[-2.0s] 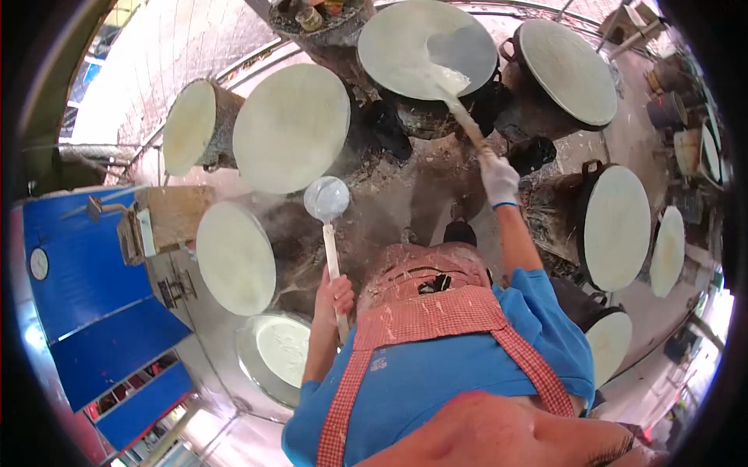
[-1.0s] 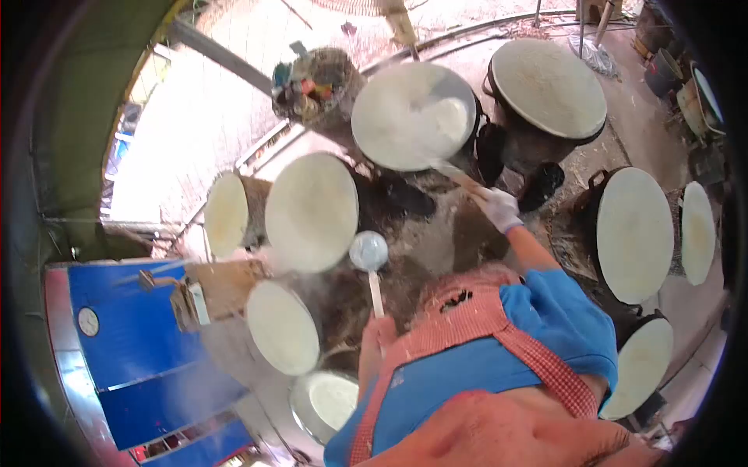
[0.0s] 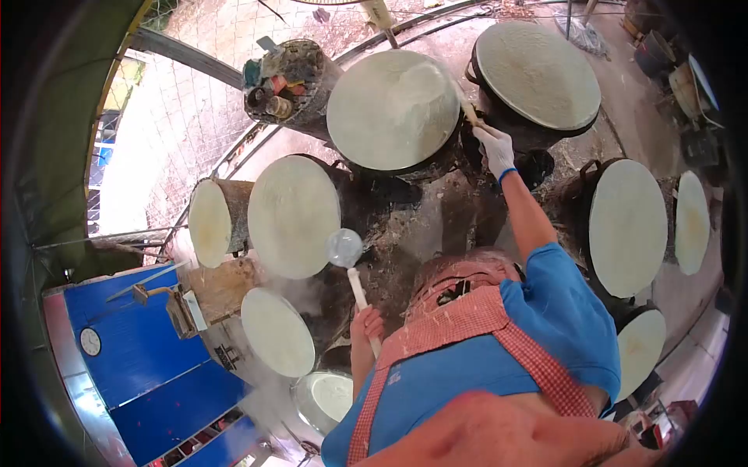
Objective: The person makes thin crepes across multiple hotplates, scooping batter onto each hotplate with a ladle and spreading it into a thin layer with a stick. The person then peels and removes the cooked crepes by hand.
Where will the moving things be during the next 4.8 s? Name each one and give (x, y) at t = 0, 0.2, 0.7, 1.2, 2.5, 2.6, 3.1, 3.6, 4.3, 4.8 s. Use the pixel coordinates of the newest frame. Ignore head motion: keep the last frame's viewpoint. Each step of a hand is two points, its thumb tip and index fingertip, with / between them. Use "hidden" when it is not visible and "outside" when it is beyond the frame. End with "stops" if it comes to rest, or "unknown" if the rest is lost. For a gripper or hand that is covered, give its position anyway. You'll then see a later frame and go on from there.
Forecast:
metal ladle with pale handle: (354, 278) (354, 280) (350, 239) (385, 162) (553, 311) (555, 315) (538, 339) (536, 319) (574, 286) (563, 269)
long flat wooden spreading stick: (464, 103) (411, 134) (460, 111) (439, 161) (584, 411) (579, 406) (599, 341) hidden hidden hidden
thin round crepe: (639, 350) (639, 350) (639, 350) (639, 350) (639, 350) (639, 350) (633, 363) (677, 370) (705, 232) (699, 228)
left hand: (367, 309)/(369, 304) (361, 304)/(361, 291) (357, 257)/(356, 263) (396, 168)/(394, 171) (532, 313)/(541, 322) (535, 316)/(544, 325) (521, 347)/(531, 347) (518, 332)/(525, 327) (561, 306)/(571, 297) (556, 286)/(563, 277)
right hand: (466, 143)/(463, 140) (450, 172)/(449, 166) (476, 132)/(479, 127) (464, 187)/(468, 183) (551, 416)/(550, 420) (550, 415)/(549, 419) (600, 388)/(605, 385) unknown

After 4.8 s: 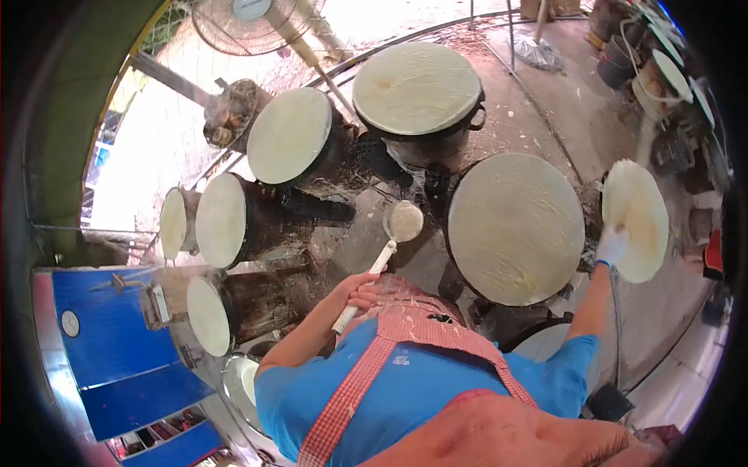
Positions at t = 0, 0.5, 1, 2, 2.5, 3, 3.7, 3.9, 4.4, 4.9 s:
metal ladle with pale handle: (383, 257) (318, 213) (319, 194) (401, 212) (298, 279) (255, 413) (262, 426) (206, 453) (191, 440) (270, 391)
long flat wooden spreading stick: hidden (347, 124) (471, 167) (660, 290) (499, 149) (236, 343) (266, 401) (211, 412) (204, 401) (326, 395)
thin round crepe: (637, 219) (620, 197) (620, 197) hidden hidden hidden hidden hidden hidden hidden
thin round crepe: (416, 89) (415, 87) (457, 48) (635, 210) stops
left hand: (374, 273)/(385, 266) (310, 229)/(320, 222) (310, 209)/(319, 203) (379, 226)/(395, 223) (306, 288)/(303, 301) (272, 424)/(266, 413) (261, 425)/(263, 425) (210, 454)/(210, 453) (200, 446)/(197, 441) (271, 396)/(267, 403)
right hand: (613, 217)/(619, 224) (386, 130)/(392, 120) (470, 22)/(474, 25) (634, 282)/(628, 288) (507, 190)/(511, 191) (254, 326)/(253, 316) (277, 400)/(277, 389) (231, 409)/(224, 401) (232, 405)/(233, 397) (364, 426)/(373, 417)

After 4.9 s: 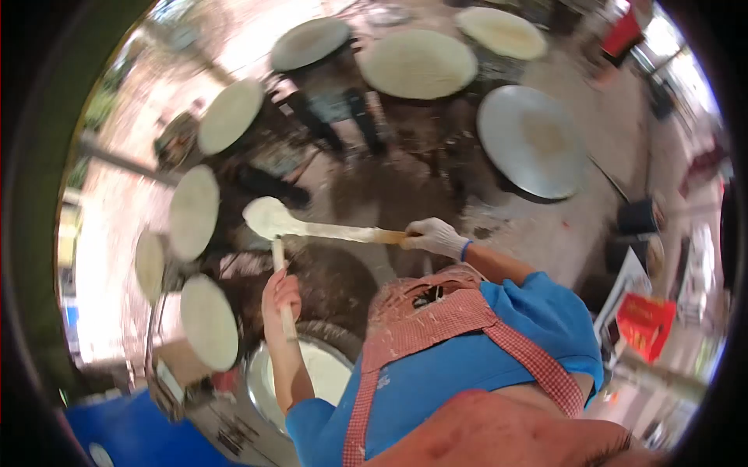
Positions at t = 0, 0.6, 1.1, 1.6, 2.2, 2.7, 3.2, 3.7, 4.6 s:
metal ladle with pale handle: (278, 255) (536, 116) (543, 66) (449, 124) (429, 121) (403, 160) (391, 178) (385, 189) (359, 190)
long flat wooden spreading stick: (345, 233) (564, 161) (573, 159) (552, 135) (579, 147) (540, 127) (537, 141) (550, 136) (557, 221)
left hand: (283, 269)/(280, 279) (528, 132)/(531, 119) (528, 94)/(536, 70) (430, 140)/(444, 120) (416, 152)/(422, 131) (400, 184)/(398, 179) (390, 194)/(387, 199) (386, 204)/(375, 211) (352, 205)/(344, 209)
right hand: (409, 245)/(412, 239) (561, 219)/(569, 214) (555, 194)/(560, 196) (539, 167)/(540, 168) (563, 177)/(559, 176) (561, 169)/(556, 171) (570, 175)/(564, 175) (572, 158)/(567, 154) (578, 268)/(574, 266)

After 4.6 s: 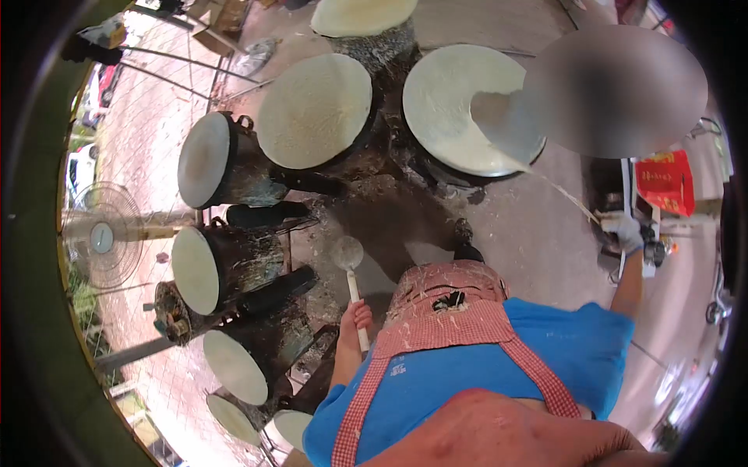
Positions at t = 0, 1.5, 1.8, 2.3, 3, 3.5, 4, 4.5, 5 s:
metal ladle with pale handle: (352, 284) (378, 261) (388, 259) (355, 272) (391, 189) (420, 179) (334, 276) (420, 443) (442, 424)
long flat wooden spreading stick: (549, 183) (484, 176) (529, 90) (508, 148) (517, 148) (500, 175) (339, 191) (354, 422) (410, 416)
left hand: (356, 300)/(352, 311) (375, 289)/(383, 275) (386, 289)/(395, 275) (354, 295)/(358, 292) (394, 207)/(386, 221) (435, 201)/(433, 198) (350, 288)/(350, 284) (440, 434)/(428, 434) (443, 421)/(449, 421)
right hand: (593, 222)/(587, 219) (516, 215)/(521, 208) (549, 134)/(548, 130) (518, 190)/(514, 188) (543, 193)/(544, 183) (515, 228)/(519, 218) (406, 212)/(404, 209) (350, 395)/(343, 385) (397, 405)/(387, 397)

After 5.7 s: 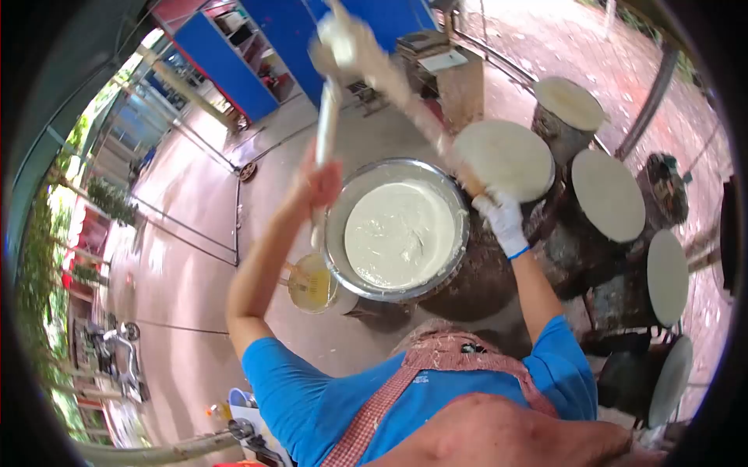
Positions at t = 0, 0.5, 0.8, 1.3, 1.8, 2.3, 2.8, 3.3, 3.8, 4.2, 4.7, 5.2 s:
metal ladle with pale handle: (327, 117) (513, 210) (619, 302) (688, 376) (703, 354) (681, 325) (684, 321) (673, 312) (668, 314) (668, 312) (665, 311) (659, 292)
long flat wooden spreading stick: (409, 105) (544, 241) (604, 353) (675, 407) (670, 410) (677, 388) (684, 391) (682, 398) (681, 379) (678, 375) (672, 380) (658, 402)
left hand: (340, 165)/(333, 141) (502, 225)/(499, 226) (613, 303)/(613, 306) (682, 378)/(683, 378) (694, 354)/(704, 353) (672, 319)/(680, 321) (674, 316)/(683, 315) (666, 315)/(666, 311) (661, 319)/(661, 318) (662, 320)/(661, 315) (659, 319)/(659, 314) (653, 299)/(651, 292)
right hand: (479, 202)/(480, 201) (560, 304)/(558, 305) (588, 404)/(585, 408) (651, 430)/(652, 433) (655, 416)/(653, 418) (664, 396)/(663, 396) (670, 406)/(669, 406) (667, 411)/(666, 409) (666, 411)/(664, 408) (662, 410)/(660, 408) (660, 418)/(658, 415) (642, 442)/(642, 437)

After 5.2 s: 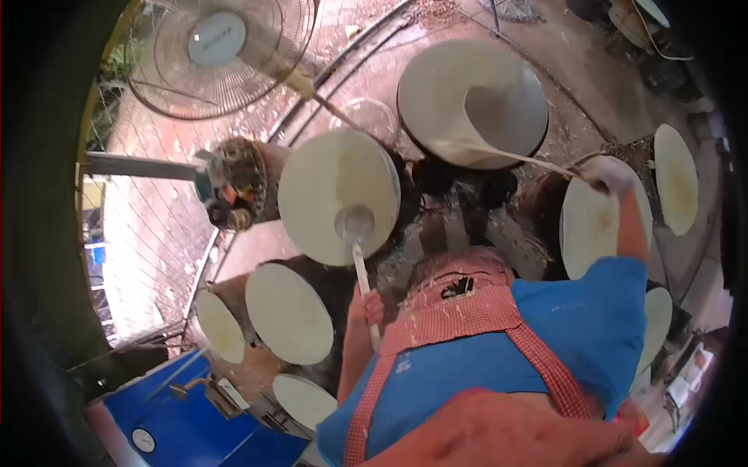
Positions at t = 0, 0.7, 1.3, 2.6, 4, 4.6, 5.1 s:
metal ladle with pale handle: (360, 263) (346, 290) (356, 282) (366, 263) (413, 188) (490, 272) (590, 241)
long flat wooden spreading stick: (514, 156) (506, 179) (493, 180) (528, 134) (495, 189) (585, 280) (595, 281)
left hand: (374, 292)/(365, 277) (349, 322)/(348, 298) (358, 319)/(363, 296) (368, 291)/(365, 293) (411, 203)/(422, 216) (487, 275)/(474, 290) (593, 256)/(586, 252)
right hand: (579, 185)/(570, 177) (500, 236)/(506, 228) (504, 213)/(507, 208) (537, 163)/(533, 160) (517, 242)/(524, 236) (569, 317)/(577, 309) (579, 325)/(584, 318)

